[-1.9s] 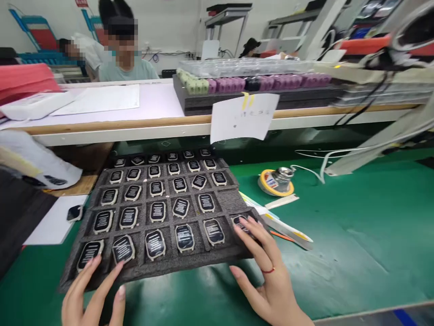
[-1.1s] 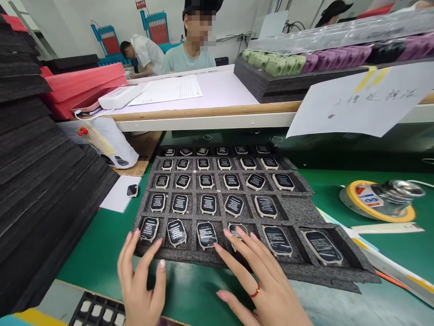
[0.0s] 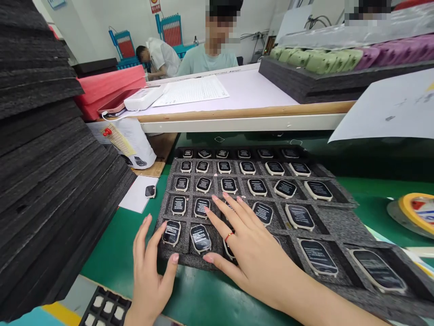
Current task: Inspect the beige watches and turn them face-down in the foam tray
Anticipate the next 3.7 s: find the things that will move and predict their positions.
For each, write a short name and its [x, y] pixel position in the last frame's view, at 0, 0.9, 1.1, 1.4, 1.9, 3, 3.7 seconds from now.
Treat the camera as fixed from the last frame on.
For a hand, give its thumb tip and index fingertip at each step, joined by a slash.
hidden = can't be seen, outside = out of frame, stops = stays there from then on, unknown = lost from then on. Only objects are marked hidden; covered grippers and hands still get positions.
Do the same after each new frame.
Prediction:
left hand: [171, 247]/[166, 223] [165, 226]/[165, 208] [178, 226]/[178, 205] [173, 228]/[169, 206] [244, 243]/[243, 216] [253, 258]/[255, 235] [152, 233]/[142, 216]
right hand: [206, 251]/[205, 209] [255, 262]/[248, 221] [254, 256]/[256, 214] [234, 251]/[236, 210] [307, 248]/[314, 215] [406, 260]/[410, 226] [371, 226]/[359, 210]

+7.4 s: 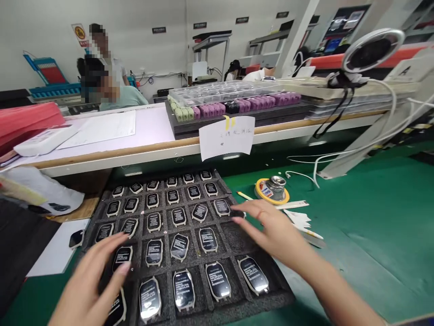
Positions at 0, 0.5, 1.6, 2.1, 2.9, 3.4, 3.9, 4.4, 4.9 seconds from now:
left hand: [134, 267]/[136, 234] [181, 248]/[180, 217] [148, 255]/[147, 223] [138, 257]/[133, 225] [110, 262]/[101, 238] [89, 258]/[92, 236] [117, 229]/[113, 211] [122, 233]/[119, 211] [136, 229]/[136, 207]
right hand: [239, 220]/[234, 210] [210, 232]/[202, 206] [227, 224]/[219, 205] [230, 226]/[220, 207] [233, 226]/[220, 208] unknown

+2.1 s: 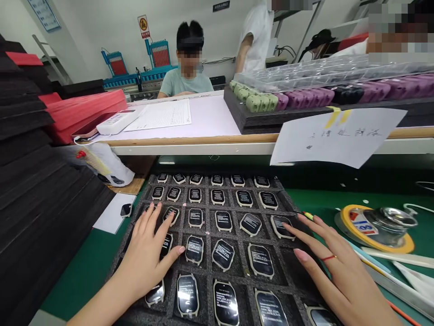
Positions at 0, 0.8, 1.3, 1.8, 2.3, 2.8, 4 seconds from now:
left hand: [177, 244]/[176, 212] [152, 238]/[146, 214] [137, 229]/[140, 210] [160, 210]/[156, 192] [164, 216]/[163, 194] [178, 216]/[179, 194] [202, 222]/[201, 195]

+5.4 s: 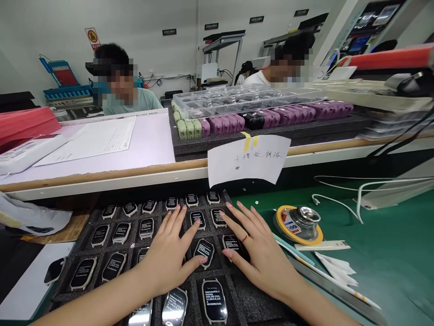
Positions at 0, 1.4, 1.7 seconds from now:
left hand: [204, 257]/[201, 220] [177, 231]/[171, 205] [156, 232]/[149, 207]
right hand: [222, 246]/[219, 213] [204, 221]/[204, 197] [171, 229]/[170, 204]

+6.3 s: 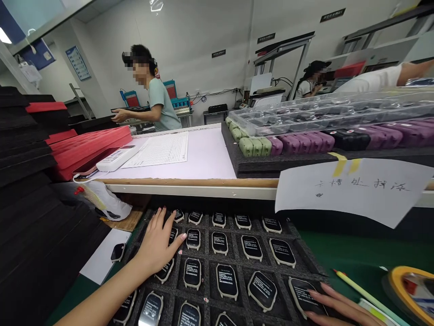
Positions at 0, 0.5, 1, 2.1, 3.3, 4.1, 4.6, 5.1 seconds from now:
dark gray foam tray of watches: [209, 292] [209, 292] [205, 304] [208, 310] stops
orange stick tool: hidden hidden outside outside outside outside [328, 214] [316, 217]
left hand: [182, 233]/[176, 211] [162, 220]/[154, 204] [148, 225]/[141, 214] [221, 262]/[218, 227] [217, 251]/[217, 221] [249, 254]/[250, 229] [283, 242]/[280, 228] [282, 244]/[280, 223]

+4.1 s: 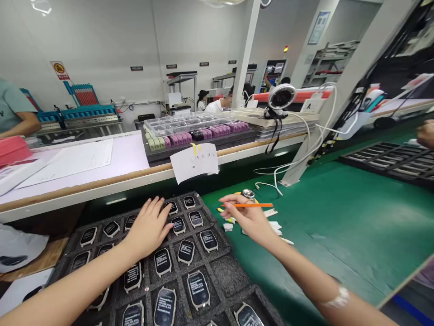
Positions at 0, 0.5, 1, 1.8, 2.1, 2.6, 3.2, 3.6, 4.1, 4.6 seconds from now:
orange stick tool: [250, 206] [206, 181] [203, 185] [200, 183] [183, 181] [183, 185] [181, 190] [180, 191] [170, 189] [166, 194]
beige smartwatch: [152, 212] [152, 212] [152, 212] hidden hidden hidden hidden hidden hidden [142, 221]
left hand: [172, 222]/[172, 206] [191, 206]/[190, 199] [191, 207]/[188, 195] [185, 197]/[180, 200] [175, 209]/[173, 203] [173, 208]/[171, 204] [173, 213]/[169, 198] [173, 210]/[168, 200] [157, 221]/[156, 213] [154, 220]/[153, 213]
right hand: [224, 201]/[220, 202] [190, 185]/[189, 183] [189, 189]/[188, 187] [185, 186]/[185, 183] [170, 185]/[170, 187] [169, 189]/[169, 187] [169, 196]/[168, 193] [168, 196]/[167, 193] [158, 194]/[158, 191] [153, 199]/[153, 196]

